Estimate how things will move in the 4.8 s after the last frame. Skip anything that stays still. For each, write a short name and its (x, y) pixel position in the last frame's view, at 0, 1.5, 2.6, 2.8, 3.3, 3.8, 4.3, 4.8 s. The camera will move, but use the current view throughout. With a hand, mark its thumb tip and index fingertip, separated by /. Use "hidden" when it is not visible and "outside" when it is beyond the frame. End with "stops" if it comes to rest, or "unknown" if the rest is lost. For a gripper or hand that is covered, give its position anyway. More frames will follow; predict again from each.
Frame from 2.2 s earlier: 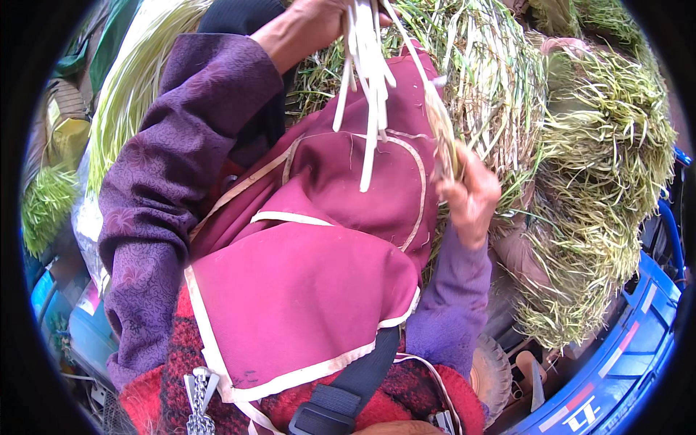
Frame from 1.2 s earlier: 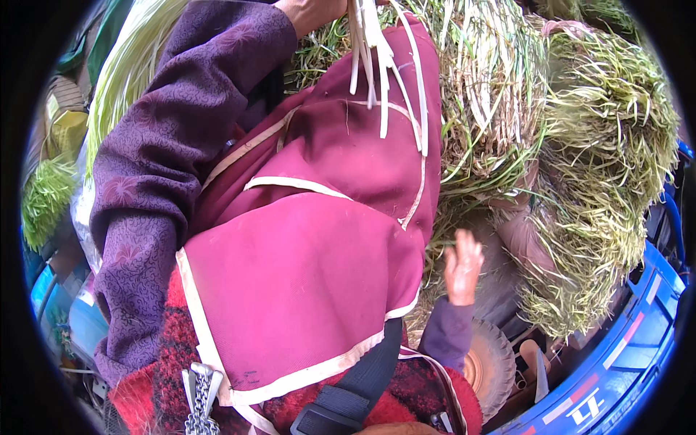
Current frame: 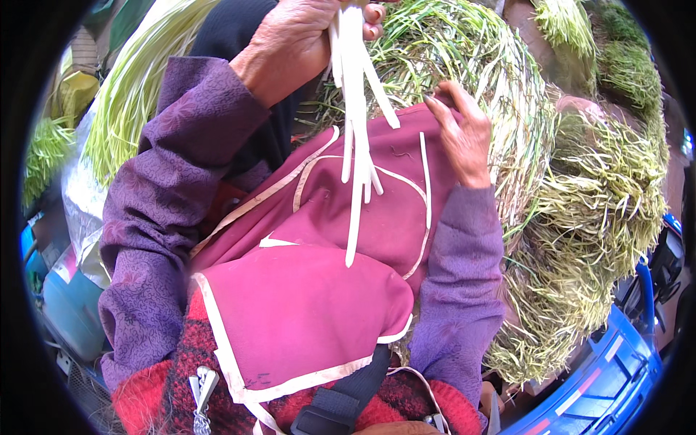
bunch of peeled white stalks: (349, 49) (439, 112) (425, 133) (425, 129) (435, 125) (435, 128) (422, 124) (392, 99)
pale leafy stalk: hidden (526, 171) (455, 155) (466, 153) (480, 144) (473, 146) (502, 136) (521, 143)
left hand: outside (499, 99)/(492, 102) (465, 136)/(469, 127) (470, 128)/(471, 122) (477, 105)/(476, 105) (491, 113)/(483, 109) (468, 129)/(459, 120) (454, 88)/(446, 80)
right hand: (430, 101)/(441, 91) (538, 197)/(535, 195) (456, 164)/(456, 153) (481, 166)/(485, 157) (497, 291)/(507, 275) (454, 277)/(458, 271) (503, 196)/(503, 187) (524, 208)/(525, 201)

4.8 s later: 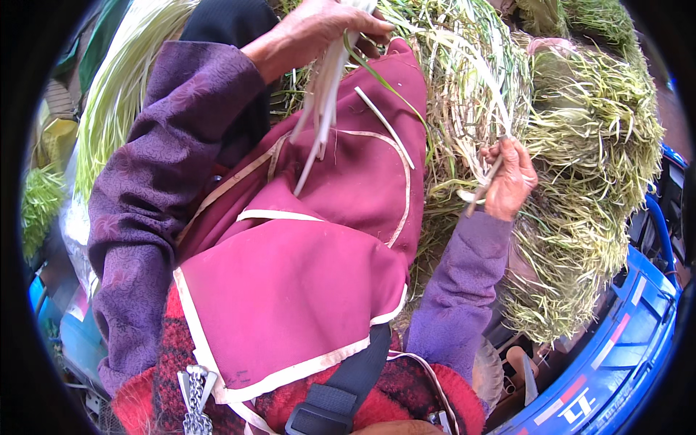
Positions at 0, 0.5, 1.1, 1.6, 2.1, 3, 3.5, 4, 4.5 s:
bunch of peeled white stalks: (335, 57) (372, 79) (369, 56) (359, 39) (367, 55) (355, 40) (356, 50) (353, 57) (369, 67)
pale leafy stalk: (486, 76) (408, 89) (412, 74) (409, 60) (410, 92) (414, 76) (401, 66) outside (399, 80)
left hand: (392, 30)/(384, 27) (427, 72)/(414, 72) (426, 44)/(423, 42) (414, 14)/(415, 13) (401, 33)/(400, 30) (383, 11)/(381, 10) (395, 14)/(392, 20) (386, 11)/(379, 19) (414, 19)/(409, 43)
right hand: (507, 142)/(507, 135) (403, 115)/(412, 103) (419, 114)/(418, 106) (411, 110)/(405, 84) (405, 227)/(423, 200) (392, 301)/(396, 291) (406, 123)/(402, 99) outside (412, 70)/(405, 59)

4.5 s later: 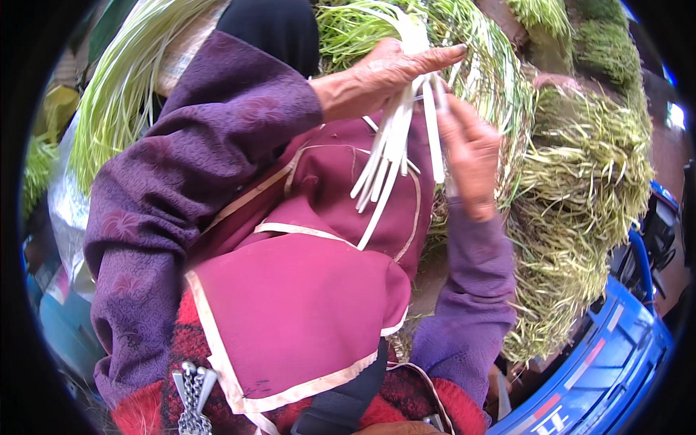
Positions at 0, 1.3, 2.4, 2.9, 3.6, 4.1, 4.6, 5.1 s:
bunch of peeled white stalks: (405, 96) (405, 80) (408, 92) (407, 110) (408, 109) (419, 111) (411, 105) (388, 88)
green leafy stalk: hidden (511, 134) (569, 142) (441, 118) (440, 110) (453, 115) (451, 130) (575, 152)
left hand: (458, 61)/(443, 79) (458, 57)/(447, 60) (458, 79)/(450, 81) (458, 108)/(446, 97) (456, 102)/(449, 91) (470, 104)/(469, 91) (457, 103)/(454, 89) (443, 83)/(432, 73)
right hand: (446, 108)/(440, 95) (505, 130)/(507, 126) (561, 154)/(558, 153) (428, 142)/(440, 143) (454, 129)/(459, 116) (490, 241)/(494, 238) (466, 158)/(462, 146) (573, 157)/(564, 148)

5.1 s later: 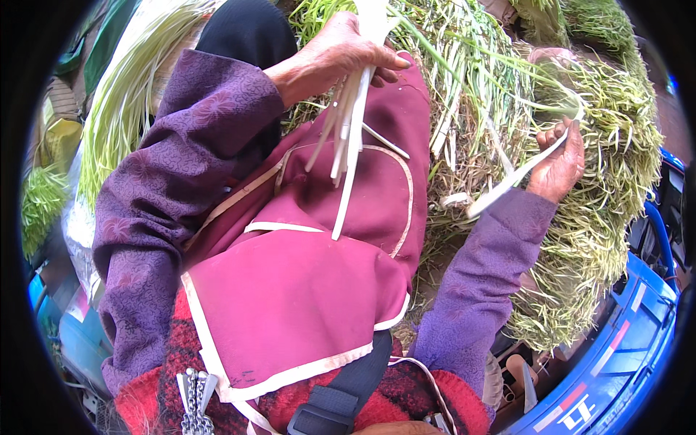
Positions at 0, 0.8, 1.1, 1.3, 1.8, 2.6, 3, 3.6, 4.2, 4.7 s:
bunch of peeled white stalks: (359, 78) (342, 61) (347, 62) (343, 56) (254, 36) (315, 45) (353, 53) (362, 59) (413, 113) (405, 102)
short white stalk piece: (376, 136) (376, 136) (376, 136) (359, 128) (516, 52) hidden hidden hidden hidden hidden
green leafy stalk: (572, 117) (372, 115) (349, 147) (350, 171) hidden hidden hidden hidden hidden hidden
thick green leafy stalk: hidden hidden hidden hidden hidden (494, 85) (486, 97) (541, 113) (452, 108) (440, 96)
left hand: (412, 63)/(402, 56) (384, 30)/(389, 32) (384, 29)/(392, 30) (379, 21)/(390, 22) outside outside (397, 14)/(396, 17) (408, 24)/(405, 28) (459, 106)/(448, 94) (454, 90)/(445, 82)
right hand: (571, 124)/(560, 115) (461, 240)/(461, 231) (450, 226)/(463, 214) (366, 158)/(374, 134) outside (489, 95)/(491, 91) (485, 110)/(485, 113) (533, 145)/(532, 141) (445, 142)/(448, 132) (524, 177)/(524, 182)

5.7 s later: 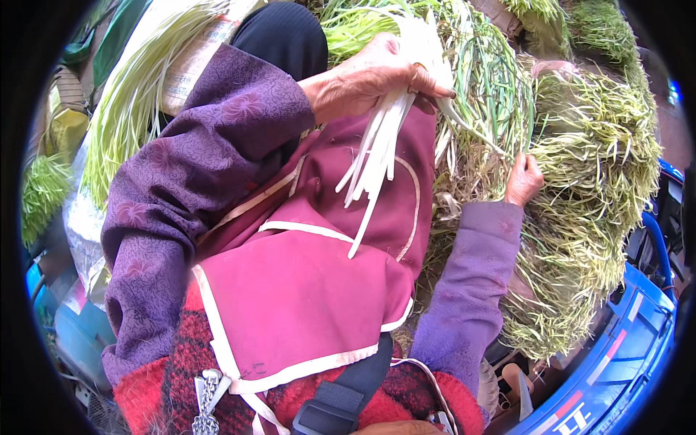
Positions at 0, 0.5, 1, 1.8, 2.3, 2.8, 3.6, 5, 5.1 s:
bunch of peeled white stalks: (397, 102) (396, 105) (391, 97) (389, 97) (381, 99) (369, 63) (335, 53) (340, 57) (348, 58)
thick green leafy stalk: (444, 100) (439, 108) (438, 110) (433, 105) (560, 130) (427, 81) hidden hidden hidden
left hand: (449, 91)/(448, 85) (445, 95)/(443, 87) (441, 92)/(441, 84) (438, 92)/(438, 77) (429, 95)/(420, 84) (423, 38)/(425, 37) outside (381, 10)/(377, 10) (389, 15)/(385, 15)
right hand: (522, 153)/(521, 156) (447, 129)/(445, 115) (441, 116)/(439, 106) (450, 119)/(444, 108) (561, 137)/(550, 125) (467, 150)/(471, 137) (526, 188)/(538, 185) (449, 102)/(460, 111) (447, 105)/(459, 111)

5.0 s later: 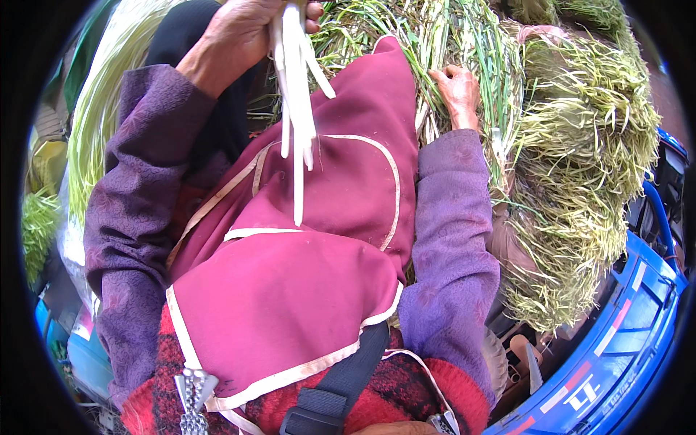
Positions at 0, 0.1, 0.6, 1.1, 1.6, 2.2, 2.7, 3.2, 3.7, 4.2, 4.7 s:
bunch of peeled white stalks: (291, 38) (300, 38) (313, 34) (327, 40) (314, 42) (316, 38) (326, 42) (349, 67) (341, 52) (343, 58) (360, 55)
wilted leaf strands: (444, 74) (442, 74) (525, 93) (450, 121) (429, 207) hidden hidden hidden hidden hidden hidden
long green leafy stalk: hidden hidden hidden hidden hidden (443, 70) (517, 53) (394, 70) (402, 61) (396, 45) (408, 51)
left hand: outside outside outside (373, 1)/(368, 2) outside outside (372, 4)/(371, 6) (405, 45)/(392, 44) (397, 27)/(386, 20) (393, 29)/(398, 27) (407, 30)/(399, 30)
right hand: (430, 73)/(443, 81) (428, 76)/(441, 82) (541, 125)/(540, 124) (471, 118)/(471, 108) (406, 242)/(409, 230) (437, 90)/(447, 90) (521, 96)/(515, 91) (402, 108)/(410, 108) (446, 92)/(445, 87) (391, 67)/(406, 41) (418, 54)/(410, 44)

